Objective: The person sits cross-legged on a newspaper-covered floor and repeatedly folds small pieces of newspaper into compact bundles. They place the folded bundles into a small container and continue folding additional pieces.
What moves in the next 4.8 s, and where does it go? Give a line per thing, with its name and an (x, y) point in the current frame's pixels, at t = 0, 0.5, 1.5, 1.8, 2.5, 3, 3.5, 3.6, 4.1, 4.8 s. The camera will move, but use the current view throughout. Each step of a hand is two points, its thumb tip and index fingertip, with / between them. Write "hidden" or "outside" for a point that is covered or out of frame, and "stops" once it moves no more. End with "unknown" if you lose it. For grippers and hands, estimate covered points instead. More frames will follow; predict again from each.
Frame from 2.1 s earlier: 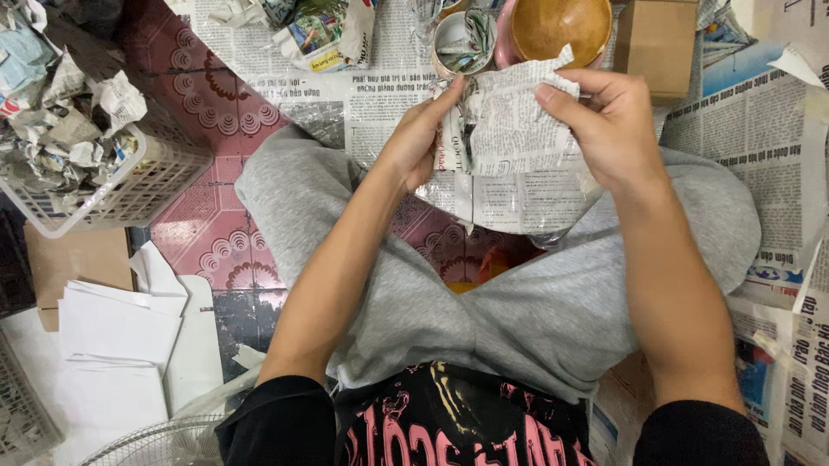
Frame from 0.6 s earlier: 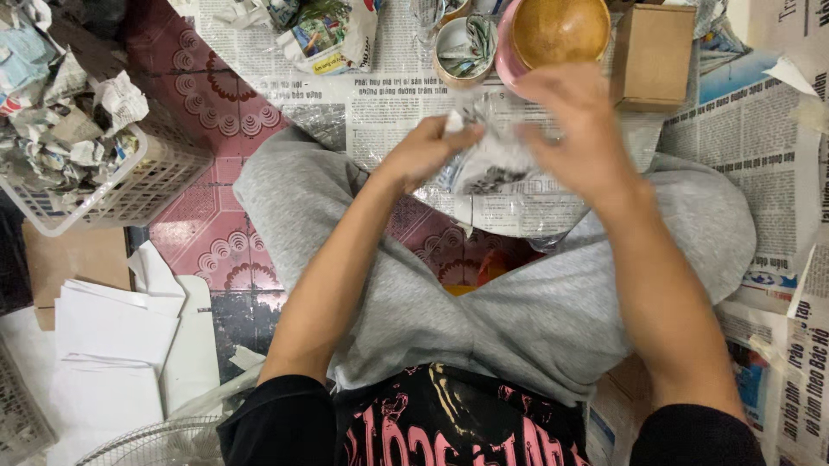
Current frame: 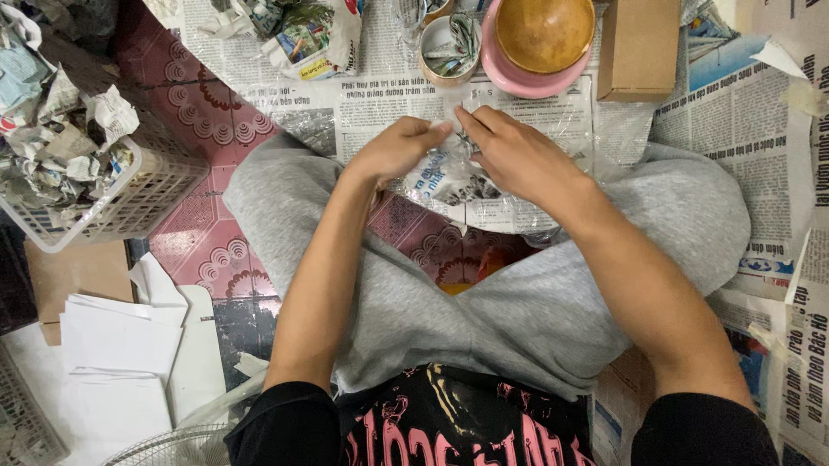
black-and-white newspaper piece: (451, 168) (434, 164) (428, 134) (432, 134) (487, 112) (469, 118) (471, 111) (471, 118) (486, 140) (468, 172)
left hand: (449, 131)/(444, 151) (395, 120)/(397, 107) (390, 115)/(381, 59) (399, 117)/(391, 57) (454, 150)/(405, 34) (452, 157)/(443, 73) (438, 124)/(431, 119) (442, 131)/(436, 121) (454, 147)/(460, 116) (468, 151)/(475, 134)
right hand: (479, 164)/(461, 112) (477, 136)/(484, 107) (485, 145)/(500, 88) (518, 152)/(523, 80) (498, 114)/(547, 22) (483, 149)/(488, 86) (500, 130)/(512, 106) (500, 128)/(511, 108) (519, 93)/(514, 86) (487, 145)/(482, 134)

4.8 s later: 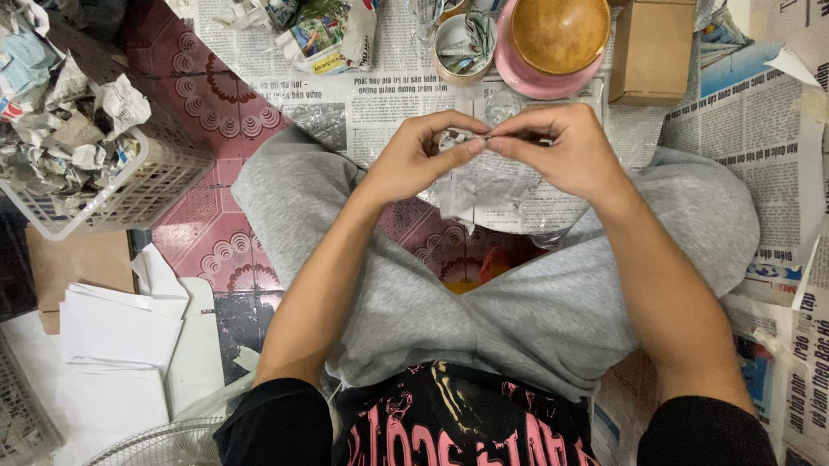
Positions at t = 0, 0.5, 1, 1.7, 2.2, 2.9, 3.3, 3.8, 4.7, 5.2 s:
black-and-white newspaper piece: (477, 171) (479, 177) (475, 174) (487, 141) (478, 139) (478, 152) (485, 183) (476, 206) (474, 157) (451, 152)
left hand: (477, 149)/(484, 132) (461, 126)/(464, 130) (457, 120)/(459, 124) (455, 135)/(444, 79) (428, 139)/(451, 130) (424, 159)/(462, 135) (454, 203)/(482, 177) (463, 205)/(489, 202) (450, 113)/(478, 138) (449, 136)/(463, 131)
right hand: (496, 144)/(491, 132) (510, 123)/(512, 115) (516, 119)/(531, 120) (502, 144)/(497, 116) (534, 132)/(513, 128) (542, 144)/(512, 143) (540, 163)/(507, 164) (496, 157)/(480, 139) (496, 135)/(496, 130) (464, 171)/(459, 159)

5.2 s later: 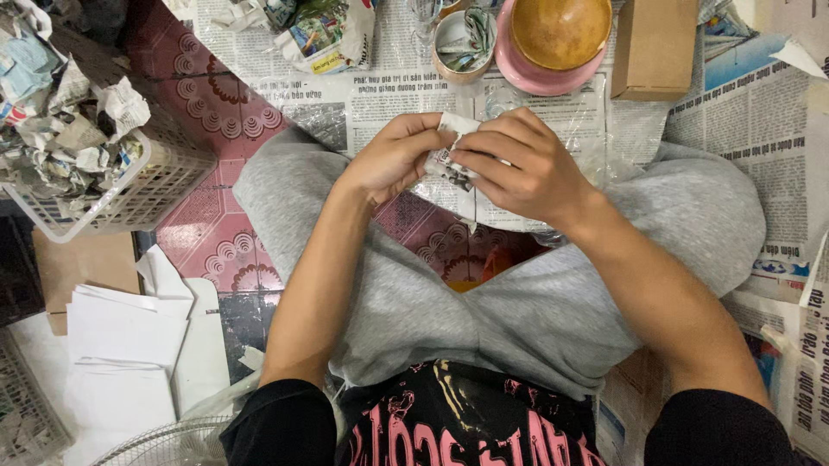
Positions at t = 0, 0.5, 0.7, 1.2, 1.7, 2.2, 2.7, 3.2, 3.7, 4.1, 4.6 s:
black-and-white newspaper piece: (451, 150) (451, 127) (448, 121) (477, 157) (480, 154) (473, 178) (480, 155) (490, 116) (495, 113) (500, 132) (501, 122)
left hand: (449, 134)/(463, 129) (437, 142)/(455, 112) (431, 136)/(450, 105) (451, 164)/(475, 148) (457, 159)/(464, 141) (475, 147)/(480, 142) (470, 147)/(473, 135) (468, 121)/(466, 110) (470, 123)/(475, 99) (463, 137)/(483, 114) (480, 145)/(492, 111)
right hand: (464, 170)/(458, 157) (454, 167)/(458, 142) (455, 163)/(459, 143) (489, 145)/(489, 126) (494, 138)/(494, 127) (487, 153)/(486, 138) (509, 130)/(507, 120) (479, 153)/(487, 107) (518, 113)/(520, 88) (527, 125)/(512, 111) (536, 108)/(510, 103)

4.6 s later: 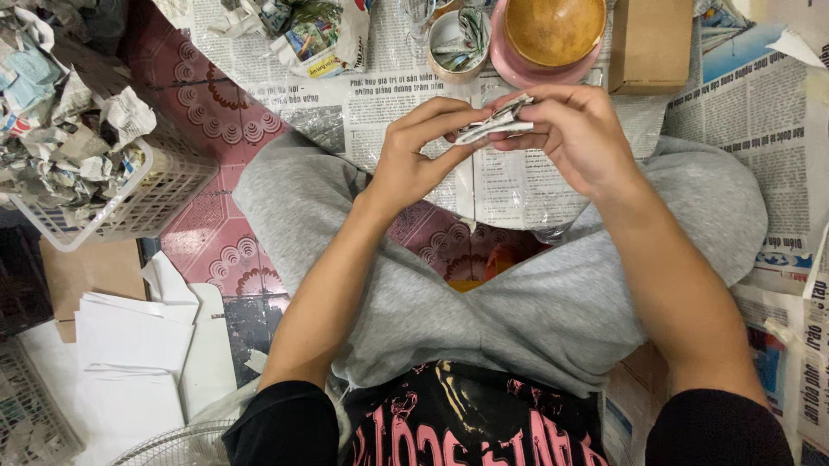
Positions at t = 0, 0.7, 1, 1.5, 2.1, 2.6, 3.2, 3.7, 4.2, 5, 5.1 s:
black-and-white newspaper piece: (495, 122) (496, 117) (493, 112) (490, 113) (488, 107) (497, 106) (491, 105) (498, 112) (488, 118) stops
left hand: (475, 145)/(486, 111) (479, 129)/(488, 106) (470, 128)/(476, 102) (459, 116)/(469, 110) (462, 121)/(464, 105) (466, 131)/(471, 107) (455, 119)/(464, 104) (457, 114)/(468, 109) (454, 116)/(465, 106) (457, 128)/(464, 106) (460, 132)/(464, 108)
right hand: (530, 107)/(503, 102) (504, 115)/(501, 108) (509, 111)/(507, 105) (502, 114)/(503, 108) (495, 119)/(497, 103) (500, 119)/(505, 107) (490, 122)/(504, 114) (490, 125)/(488, 100) (498, 119)/(489, 106) (485, 141)/(486, 120) (484, 140)/(489, 95)

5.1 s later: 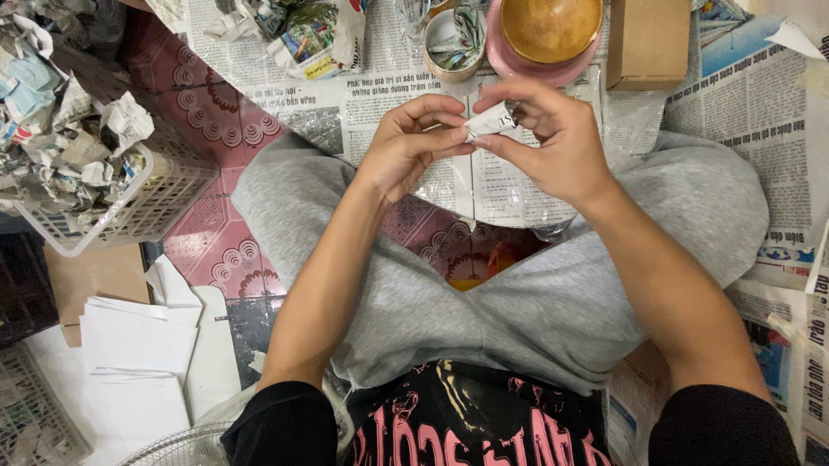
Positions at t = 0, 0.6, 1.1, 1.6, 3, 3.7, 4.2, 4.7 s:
black-and-white newspaper piece: (491, 120) (484, 97) (505, 93) (497, 92) (490, 83) (486, 79) (486, 63) (486, 63)
small clear glass: hidden (486, 110) (498, 103) (492, 100) (488, 92) (484, 89) (484, 75) (484, 75)
left hand: (458, 132)/(462, 108) (473, 123)/(472, 93) (495, 115)/(492, 91) (493, 124)/(491, 62) (481, 119)/(476, 80) (379, 68)/(367, 35) (372, 70)/(366, 48) (372, 62)/(335, 31)
right hand: (482, 140)/(487, 94) (499, 115)/(498, 85) (503, 95)/(503, 68) (499, 106)/(497, 94) (490, 100)/(493, 72) (490, 91)/(491, 68) (481, 97)/(488, 52) (476, 108)/(475, 94)

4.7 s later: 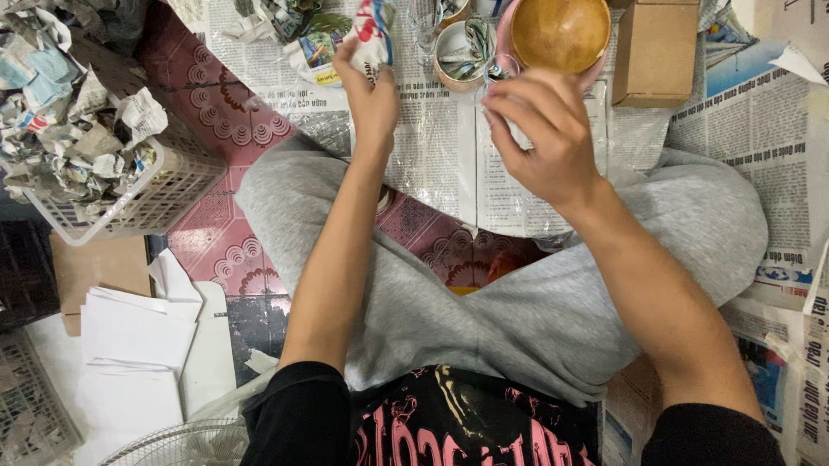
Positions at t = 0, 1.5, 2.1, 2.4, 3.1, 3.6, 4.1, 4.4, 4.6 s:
red, white and yellow newspaper bundle: (372, 36) (513, 124) (510, 125) (495, 108) (482, 105) stops
left hand: (386, 66)/(352, 35) (499, 156)/(498, 113) (490, 147)/(490, 108) (485, 129)/(474, 93) (460, 106)/(477, 110) (450, 102)/(462, 107) (447, 100)/(462, 104) stops
right hand: (488, 115)/(487, 101) (490, 119)/(511, 76) (522, 85)/(525, 59) (509, 103)/(515, 69) (496, 126)/(499, 111) (540, 92)/(550, 84) (491, 143)/(508, 116) (487, 158)/(488, 149) (488, 166)/(483, 159)

